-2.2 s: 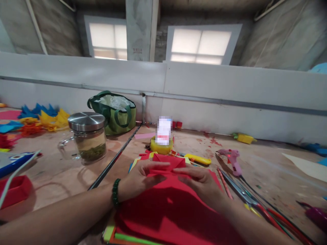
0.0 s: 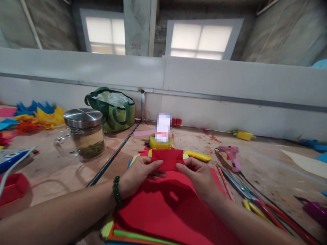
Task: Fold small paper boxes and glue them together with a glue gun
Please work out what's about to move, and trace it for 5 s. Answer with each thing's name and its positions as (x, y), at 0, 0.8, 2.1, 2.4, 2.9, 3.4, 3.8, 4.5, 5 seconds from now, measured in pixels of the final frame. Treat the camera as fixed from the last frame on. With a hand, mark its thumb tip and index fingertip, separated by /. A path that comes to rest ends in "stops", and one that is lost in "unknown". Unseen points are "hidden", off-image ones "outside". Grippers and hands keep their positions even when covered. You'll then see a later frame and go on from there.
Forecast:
small folded red paper: (168, 160) (165, 157) (169, 162) stops
left hand: (166, 161)/(166, 165) (163, 157)/(164, 159) (166, 162)/(166, 166) (167, 164)/(165, 170) (166, 165)/(163, 170) (165, 162)/(163, 167) (166, 163)/(163, 171) (165, 163)/(164, 168) (164, 162)/(163, 170)
right hand: (176, 164)/(182, 170) (176, 165)/(178, 165) (175, 166)/(176, 164) (175, 166)/(174, 164) (175, 167)/(175, 169) (175, 169)/(173, 171) (173, 168)/(174, 168) (174, 169)/(174, 168) (174, 169)/(174, 170)

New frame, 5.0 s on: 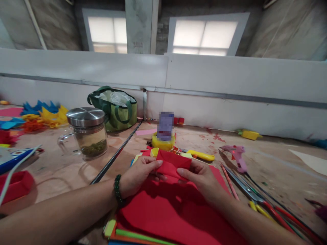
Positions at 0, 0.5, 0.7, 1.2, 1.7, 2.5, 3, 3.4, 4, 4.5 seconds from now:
small folded red paper: (173, 163) (172, 168) (171, 168) (172, 165) (168, 167) (174, 180) (172, 184) (171, 185) (171, 186) (173, 179)
left hand: (167, 161)/(166, 170) (162, 162)/(160, 164) (161, 160)/(163, 162) (165, 156)/(164, 157) (166, 161)/(165, 161) (169, 178)/(176, 173) (174, 184)/(171, 184) (172, 178)/(168, 187) (173, 179)/(170, 189) (182, 188)/(170, 179)
right hand: (177, 169)/(177, 170) (179, 173)/(174, 166) (182, 175)/(172, 168) (179, 173)/(173, 165) (178, 184)/(165, 177) (176, 179)/(177, 177) (173, 185)/(173, 184) (171, 186)/(173, 191) (169, 188)/(172, 191) (172, 182)/(177, 188)

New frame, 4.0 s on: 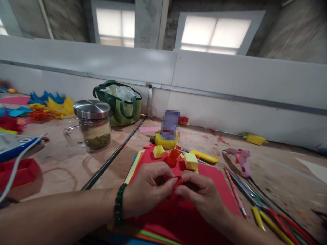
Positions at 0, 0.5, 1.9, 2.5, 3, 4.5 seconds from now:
small folded red paper: (176, 185) (177, 179) (181, 186) (181, 185) (181, 183) (177, 186)
left hand: (178, 178)/(174, 188) (187, 189)/(174, 178) (179, 180)/(183, 181) (179, 180)/(183, 186) (183, 183)/(184, 186) (179, 177)/(173, 192)
right hand: (174, 187)/(176, 191) (176, 182)/(180, 188) (179, 181)/(181, 184) (177, 181)/(186, 186) (176, 180)/(188, 184) (180, 177)/(181, 180)

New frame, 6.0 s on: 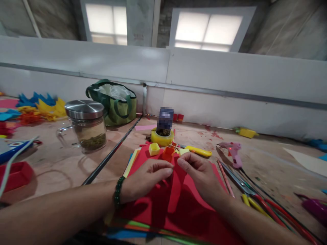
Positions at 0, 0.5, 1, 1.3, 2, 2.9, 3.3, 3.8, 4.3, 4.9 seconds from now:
small folded red paper: (176, 181) (177, 179) (176, 181) (178, 178) (178, 172) (173, 175) (174, 176) (175, 176) (177, 176) (179, 171)
left hand: (176, 172)/(171, 181) (183, 180)/(181, 187) (178, 193)/(169, 193) (177, 197)/(173, 198) (179, 200)/(184, 182) (174, 167)/(171, 180) (173, 175)/(164, 185) (168, 181)/(168, 187) (169, 182)/(165, 187) (166, 182)/(177, 170)
right hand: (177, 160)/(179, 168) (181, 158)/(182, 166) (181, 161)/(183, 169) (184, 158)/(185, 166) (188, 149)/(188, 158) (183, 158)/(183, 165) (181, 160)/(182, 168) (181, 160)/(181, 169) (184, 156)/(185, 164) (187, 152)/(187, 159)

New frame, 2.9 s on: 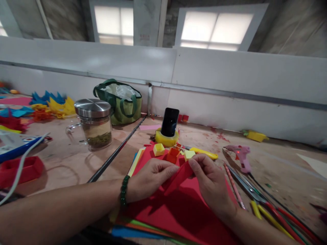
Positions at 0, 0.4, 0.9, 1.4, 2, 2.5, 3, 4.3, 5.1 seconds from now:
small folded red paper: (179, 177) (180, 178) (180, 179) (183, 178) (184, 173) (188, 168) (181, 166) (174, 171) (177, 180)
left hand: (180, 169)/(176, 182) (179, 177)/(169, 186) (173, 183)/(173, 189) (174, 184)/(170, 189) (172, 184)/(183, 172) (169, 191)/(189, 174) (175, 169)/(175, 161) (180, 175)/(177, 181) (179, 189)/(178, 191)
right hand: (189, 160)/(189, 167) (187, 162)/(188, 170) (187, 162)/(188, 171) (191, 158)/(191, 167) (194, 154)/(193, 161) (193, 154)/(192, 161) (196, 155)/(194, 161) (186, 176)/(182, 172) (186, 182)/(184, 187)

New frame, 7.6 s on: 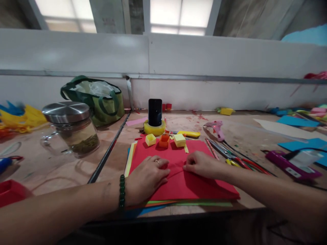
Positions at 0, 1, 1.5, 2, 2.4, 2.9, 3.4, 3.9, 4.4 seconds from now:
small folded red paper: (175, 169) (171, 172) (175, 171) (173, 168) (173, 171) (166, 172) (173, 170) (171, 172) (174, 169)
left hand: (169, 178)/(170, 178) (167, 191)/(173, 182) (166, 191)/(169, 181) (167, 191)/(169, 184) (166, 191)/(170, 185) (165, 190)/(163, 190) (165, 191)/(167, 185) stops
right hand: (184, 168)/(191, 172) (171, 174)/(181, 176) (186, 168)/(196, 169) (183, 145)/(195, 149) (178, 170)/(183, 170) (162, 169)/(173, 172) (181, 159)/(190, 163) (167, 168)/(177, 170) (177, 158)/(192, 163)

